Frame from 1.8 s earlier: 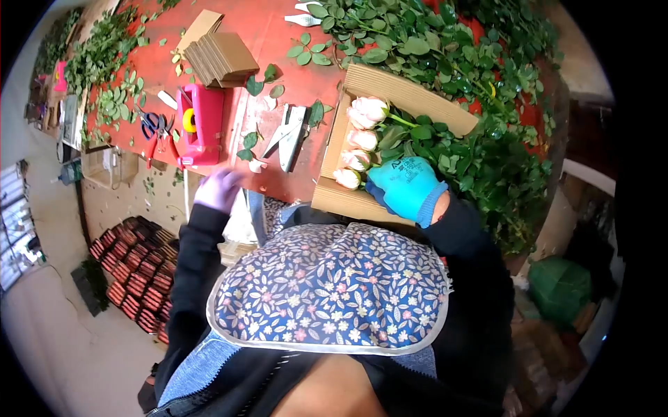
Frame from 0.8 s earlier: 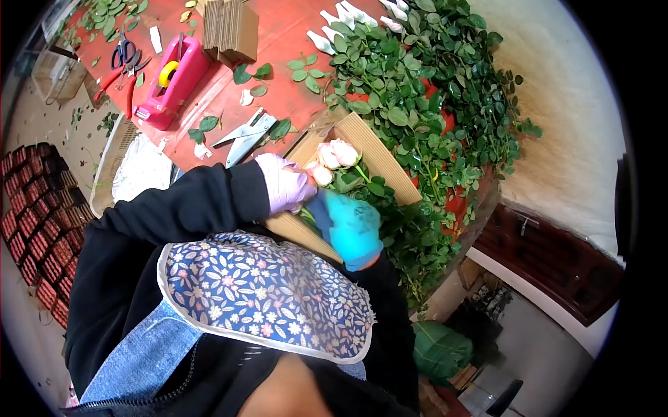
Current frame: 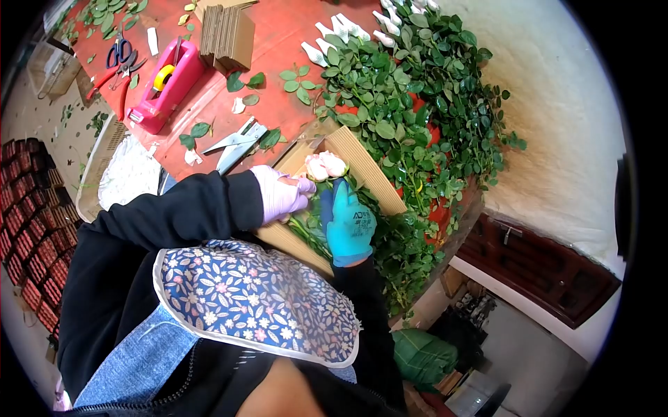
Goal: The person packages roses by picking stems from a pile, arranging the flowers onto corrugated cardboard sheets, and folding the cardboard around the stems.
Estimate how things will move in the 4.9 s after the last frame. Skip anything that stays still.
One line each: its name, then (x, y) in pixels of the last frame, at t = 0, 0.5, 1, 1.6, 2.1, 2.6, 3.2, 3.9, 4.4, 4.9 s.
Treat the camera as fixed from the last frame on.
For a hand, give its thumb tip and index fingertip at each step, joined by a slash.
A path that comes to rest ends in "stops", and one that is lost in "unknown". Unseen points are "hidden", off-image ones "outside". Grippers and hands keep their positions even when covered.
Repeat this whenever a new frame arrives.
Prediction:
bunch of pale pink roses: (324, 183) (319, 185) (332, 194) (326, 197) (330, 200) (322, 199) (322, 197) (325, 199) (318, 198) (314, 196)
left hand: (300, 205)/(307, 199) (287, 212)/(303, 202) (288, 215)/(316, 193) (286, 213)/(319, 195) (290, 213)/(318, 194) (292, 181)/(303, 156) (306, 186)/(314, 162) (261, 177)/(267, 168) (271, 198)/(273, 196) (271, 198)/(273, 195)
right hand: (329, 206)/(338, 185) (332, 202)/(332, 178) (350, 196)/(357, 181) (346, 201)/(350, 180) (343, 204)/(349, 182) (341, 197)/(346, 174) (344, 200)/(350, 174) (351, 208)/(360, 185) (316, 239)/(317, 238) (310, 232)/(315, 233)

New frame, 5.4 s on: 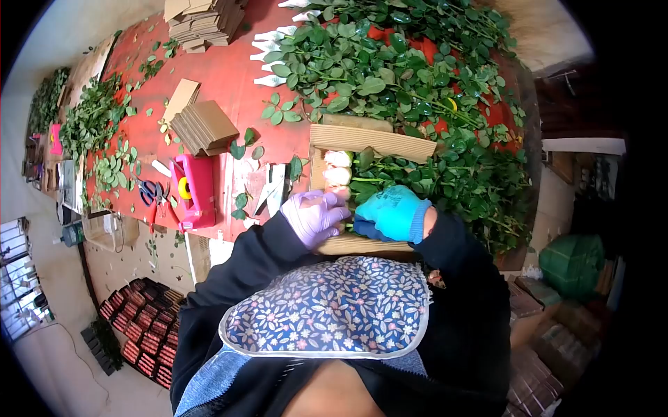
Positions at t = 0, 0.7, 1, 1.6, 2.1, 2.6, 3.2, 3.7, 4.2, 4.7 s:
bunch of pale pink roses: (351, 191) (385, 170) (385, 170) (385, 170) (385, 170) (385, 170) (385, 170) (385, 170) (385, 170) hidden
small cardboard divider: (216, 121) (213, 116) (211, 114) (349, 178) (352, 183) (353, 187) (356, 189) (357, 190) (363, 185) (410, 190)
left hand: (334, 232)/(347, 213) (219, 117)/(191, 112) (207, 126)/(204, 120) (331, 193)/(322, 175) (343, 201)/(342, 165) (345, 201)/(340, 163) (344, 201)/(340, 168) (343, 200)/(340, 166) (340, 198)/(338, 169) (339, 170)/(331, 163)
right hand: (365, 227)/(371, 222) (389, 214)/(384, 197) (383, 204)/(379, 182) (349, 173)/(360, 194) (385, 242)/(384, 216) (380, 249)/(373, 230) (375, 245)/(361, 229) (393, 252)/(378, 245) (381, 222)/(384, 211) (382, 188)/(397, 189)

